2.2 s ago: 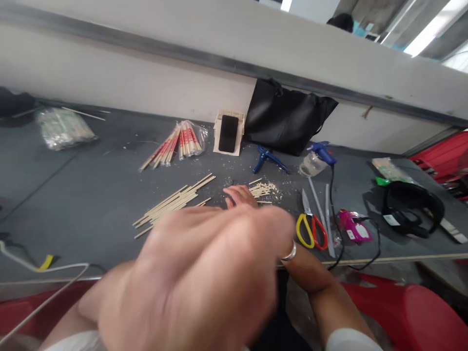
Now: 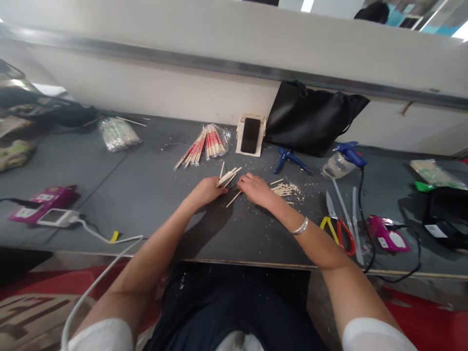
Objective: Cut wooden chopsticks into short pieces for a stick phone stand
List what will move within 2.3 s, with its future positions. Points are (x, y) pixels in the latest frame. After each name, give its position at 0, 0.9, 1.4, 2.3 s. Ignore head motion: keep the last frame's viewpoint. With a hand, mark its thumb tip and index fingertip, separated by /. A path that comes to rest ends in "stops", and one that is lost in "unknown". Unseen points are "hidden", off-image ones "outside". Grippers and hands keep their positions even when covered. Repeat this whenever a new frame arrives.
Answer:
bundle of bare wooden chopsticks: (225, 180) (226, 187) (196, 168) (238, 180)
left hand: (222, 190)/(219, 191) (241, 191)/(233, 190) (212, 158)/(203, 171) (253, 186)/(246, 191)
right hand: (241, 186)/(238, 192) (245, 181)/(237, 172) (226, 177)/(228, 177) (232, 191)/(234, 171)

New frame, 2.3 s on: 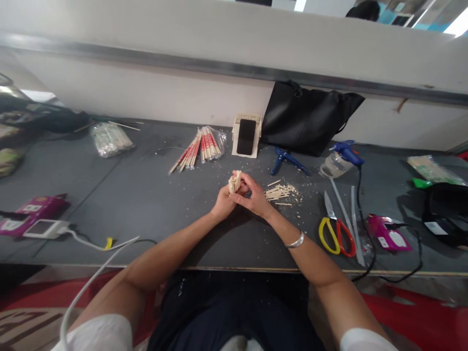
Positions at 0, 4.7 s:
bundle of bare wooden chopsticks: (235, 183) (247, 203)
left hand: (250, 189)/(242, 194) (243, 203)/(247, 203)
right hand: (229, 194)/(230, 174) (226, 202)/(225, 216)

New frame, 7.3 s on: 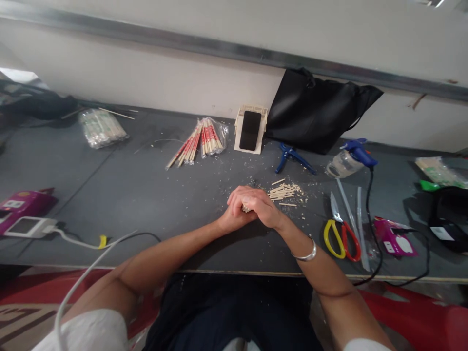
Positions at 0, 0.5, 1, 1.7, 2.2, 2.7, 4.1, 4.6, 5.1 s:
bundle of bare wooden chopsticks: (246, 207) (248, 200) (250, 196) (250, 198) (251, 198) (248, 198) (249, 196) stops
left hand: (249, 205)/(252, 196) (256, 208)/(256, 206) (253, 199)/(255, 195) (251, 203)/(256, 199) unknown
right hand: (241, 197)/(240, 217) (253, 182)/(233, 202) (233, 199)/(231, 209) (234, 199)/(230, 209) (228, 201)/(237, 212) (230, 196)/(228, 208) (231, 196)/(228, 206) (232, 197)/(228, 202) (228, 198)/(229, 203)

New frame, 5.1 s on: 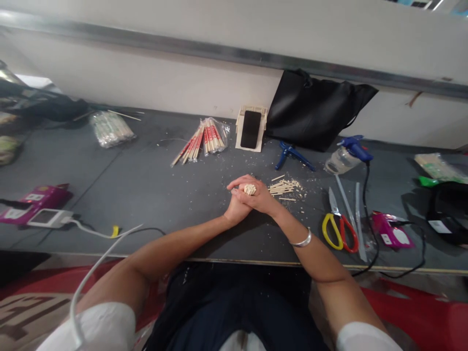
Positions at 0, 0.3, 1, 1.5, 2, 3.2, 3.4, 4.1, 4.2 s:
bundle of bare wooden chopsticks: (249, 189) (233, 175) (218, 159) (218, 162) (224, 167) (222, 158) (223, 158) (226, 161) (222, 158)
left hand: (255, 192)/(253, 189) (253, 177)/(241, 186) (228, 134)/(217, 162) (236, 148)/(225, 169) (240, 158)/(229, 173) unknown
right hand: (230, 192)/(231, 197) (252, 174)/(240, 164) (238, 184)/(238, 177) (244, 176)/(246, 173) (244, 177)/(244, 177) (212, 139)/(213, 150) (218, 138)/(216, 147) (229, 143)/(234, 138) (238, 146)/(243, 142)

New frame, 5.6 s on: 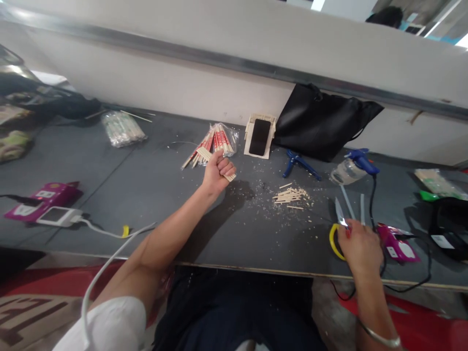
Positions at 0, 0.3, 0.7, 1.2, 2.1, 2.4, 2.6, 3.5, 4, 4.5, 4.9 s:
bundle of bare wooden chopsticks: (215, 163) (224, 162) (256, 168) (277, 168) (288, 213) (286, 218) (286, 220) (288, 228) (286, 220) (286, 223) (289, 214)
red and yellow handled scissors: (343, 229) (343, 230) (339, 231) (358, 224) (322, 201) (319, 207) (319, 210) (318, 217) (321, 213) (319, 215) (322, 203)
left hand: (225, 146)/(214, 164) (243, 151)/(227, 170) (283, 175)/(256, 183) (304, 179)/(271, 185) (308, 253)/(269, 231) (302, 260)/(267, 237) (302, 263)/(267, 239) (304, 270)/(268, 243) (303, 254)/(275, 235) (303, 257)/(276, 237) (305, 245)/(275, 227)
right hand: (339, 224)/(338, 221) (343, 238)/(346, 233) (339, 241)/(338, 230) (335, 227)/(333, 214) (308, 221)/(302, 201) (310, 214)/(294, 202) (314, 213)/(293, 204) (315, 221)/(298, 215) (319, 216)/(299, 206) (315, 216)/(297, 208) (317, 208)/(303, 199)

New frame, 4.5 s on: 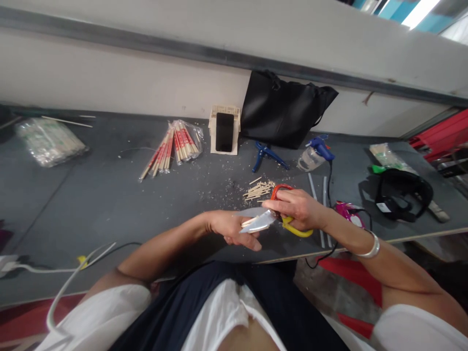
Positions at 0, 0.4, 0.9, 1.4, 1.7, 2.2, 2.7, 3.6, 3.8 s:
bundle of bare wooden chopsticks: (250, 225) (252, 217) (242, 190) (217, 173) (208, 171) (214, 169) (233, 188) (242, 196) (245, 198)
red and yellow handled scissors: (276, 214) (276, 205) (274, 195) (265, 185) (257, 187) (254, 186) (271, 181) (262, 179) (248, 189)
left hand: (264, 256)/(242, 239) (264, 246)/(239, 231) (265, 204)/(239, 206) (237, 168)/(221, 182) (226, 165)/(215, 178) (231, 163)/(217, 177) (253, 212)/(230, 207) (264, 221)/(247, 214) (265, 227)/(252, 220)
right hand: (279, 211)/(262, 207) (279, 204)/(264, 199) (267, 197)/(258, 186) (255, 190)/(251, 179) (248, 191)/(245, 182) (246, 188)/(242, 178) (263, 185)/(254, 172) (252, 206)/(244, 170) (233, 207)/(233, 181)

